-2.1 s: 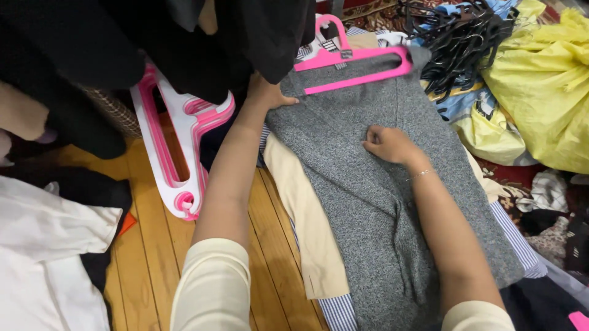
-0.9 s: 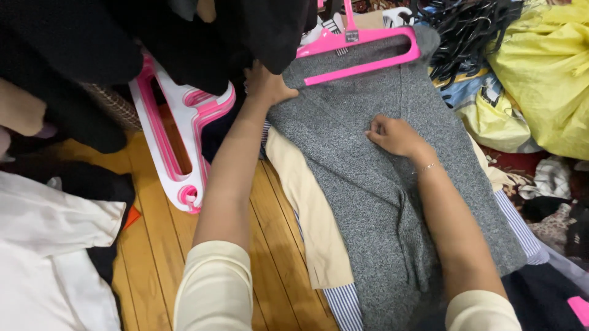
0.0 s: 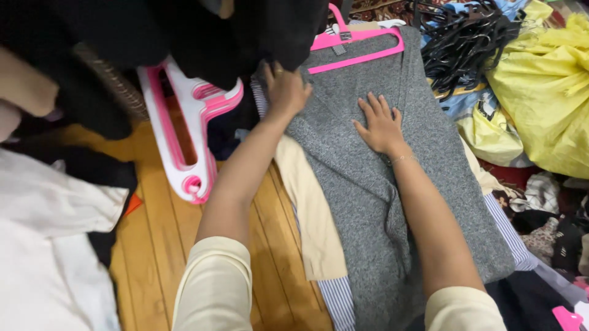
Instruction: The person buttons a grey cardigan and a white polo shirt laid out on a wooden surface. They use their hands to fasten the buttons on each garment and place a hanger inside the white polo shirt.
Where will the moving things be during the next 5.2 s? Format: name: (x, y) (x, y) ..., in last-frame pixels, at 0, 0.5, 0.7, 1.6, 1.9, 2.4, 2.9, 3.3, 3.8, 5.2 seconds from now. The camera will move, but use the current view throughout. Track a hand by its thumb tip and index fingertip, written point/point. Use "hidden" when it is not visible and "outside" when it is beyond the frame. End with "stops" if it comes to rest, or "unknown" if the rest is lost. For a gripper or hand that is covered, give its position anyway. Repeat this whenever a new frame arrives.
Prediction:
grey knit cardigan: (391, 165) outside stops
cream-white polo shirt with yellow buttons: (46, 234) (46, 234) (46, 234) (46, 234) (46, 234) (46, 234) (25, 291) outside outside outside
left hand: (310, 86)/(297, 66) (291, 138)/(286, 123) (242, 173)/(249, 159) outside outside outside outside outside outside outside
right hand: (355, 122)/(360, 101) (315, 123)/(311, 108) (255, 157)/(245, 138) outside outside outside (12, 136)/(43, 134) outside outside (138, 286)/(126, 278)

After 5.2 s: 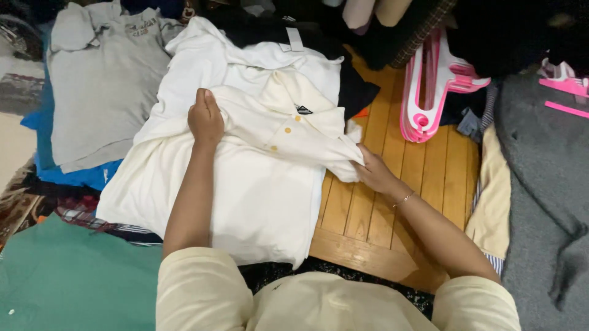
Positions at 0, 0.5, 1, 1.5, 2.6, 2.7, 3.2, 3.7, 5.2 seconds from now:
cream-white polo shirt with yellow buttons: (258, 161) (313, 168) (349, 156) (343, 163) (400, 100) (394, 140) (396, 139) (498, 120) (384, 221)
left hand: (207, 93)/(212, 100) (273, 80)/(270, 76) (302, 54)/(286, 25) (327, 132)/(295, 128) (282, 32)/outside (277, 96)/(268, 72) (290, 84)/(286, 81) (314, 31)/(315, 7) (392, 168)/(397, 166)
right hand: (349, 162)/(345, 152) (432, 176)/(427, 166) (506, 137)/(526, 115) (420, 182)/(436, 193) outside (587, 184)/outside (554, 166)/(558, 165) unknown

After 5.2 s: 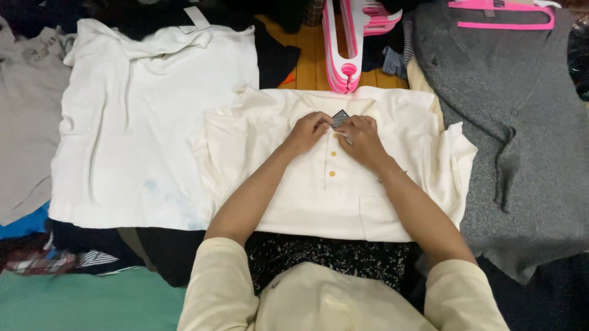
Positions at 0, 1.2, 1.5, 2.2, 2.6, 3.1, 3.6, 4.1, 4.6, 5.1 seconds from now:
left hand: (327, 126)/(332, 122) (336, 138)/(331, 131) (335, 134)/(332, 129) (335, 134)/(339, 128) (336, 137)/(338, 135) stops
right hand: (338, 139)/(338, 132) (341, 136)/(338, 133) (341, 133)/(341, 133) (337, 153)/(337, 149) (339, 156)/(338, 150) (338, 157)/(337, 151) (337, 158)/(334, 153) (334, 160)/(331, 156) (335, 156)/(337, 150) (339, 152)/(340, 148)

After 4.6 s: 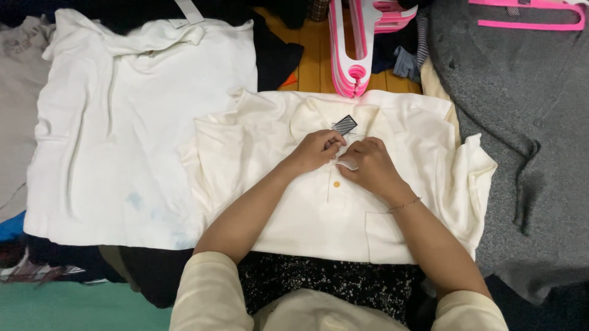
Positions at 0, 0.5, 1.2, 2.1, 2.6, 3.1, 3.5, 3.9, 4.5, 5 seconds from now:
left hand: (338, 146)/(342, 145) (338, 149)/(342, 146) (337, 154)/(337, 152) (339, 152)/(337, 152) (339, 151)/(336, 152) (339, 152)/(336, 152) (338, 152)/(335, 151) (338, 151)/(336, 151) (332, 145)/(333, 144) (346, 139)/(330, 124)
right hand: (339, 167)/(341, 161) (343, 163)/(344, 159) (343, 154)/(342, 153) (341, 156)/(339, 153) (339, 177)/(335, 164) (347, 182)/(345, 178) (346, 181)/(347, 178) (343, 180)/(342, 180) (345, 174)/(350, 176) (362, 97)/(372, 74)

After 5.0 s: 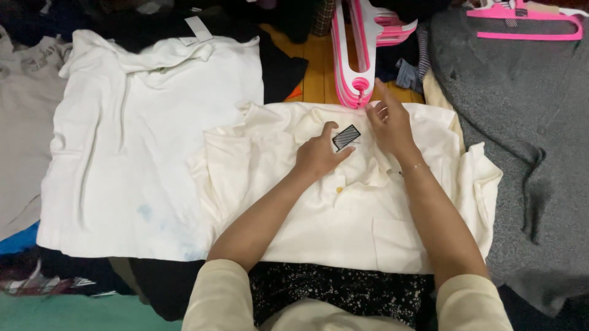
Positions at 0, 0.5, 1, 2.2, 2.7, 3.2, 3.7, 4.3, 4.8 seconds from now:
white plastic hanger: (365, 39) (375, 59) (378, 64) (371, 124) (358, 142) (347, 133) (352, 110) (346, 104) (345, 111)
left hand: (352, 148)/(335, 133) (331, 144)/(327, 138) (313, 141)/(312, 113) (321, 144)/(331, 104) (327, 142)/(332, 96) (324, 133)/(330, 91) (313, 126)/(308, 106) (307, 120)/(300, 107) (302, 126)/(297, 121)
right hand: (367, 107)/(376, 84) (373, 105)/(382, 117) (378, 104)/(389, 92) (419, 117)/(422, 116) (410, 146)/(402, 131) (389, 138)/(387, 121) (401, 120)/(410, 116) (394, 152)/(398, 142) (419, 129)/(416, 123)

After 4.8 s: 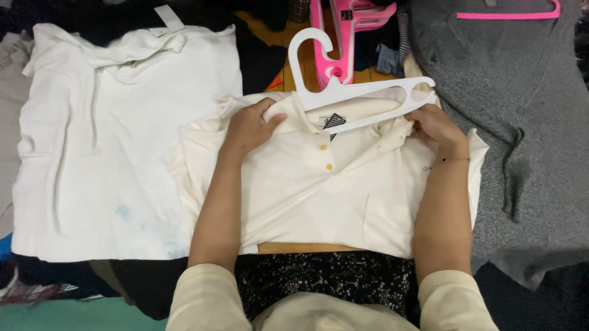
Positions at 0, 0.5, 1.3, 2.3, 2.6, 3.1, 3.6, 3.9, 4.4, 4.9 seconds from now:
cream-white polo shirt with yellow buttons: (329, 175) (330, 174) (331, 171) (330, 177) (334, 175) (331, 165) (342, 180) stops
white plastic hanger: (327, 99) (324, 96) (327, 114) (325, 113) (339, 104) (341, 98) (336, 110) stops
left hand: (283, 117)/(278, 112) (285, 110)/(280, 106) (293, 128)/(291, 112) (301, 132)/(293, 114) (318, 130)/(310, 105) (348, 201)/(359, 183) (341, 183)/(342, 178) (335, 177)/(334, 166) (336, 170)/(338, 166) (334, 166)/(338, 162)
right hand: (403, 114)/(400, 109) (413, 108)/(424, 75) (433, 102)/(429, 94) (372, 128)/(375, 117) (387, 113)/(394, 105) (389, 111)/(403, 94) (374, 130)/(381, 119) (349, 175)/(345, 165) (343, 170)/(340, 165) (339, 167)/(338, 161)

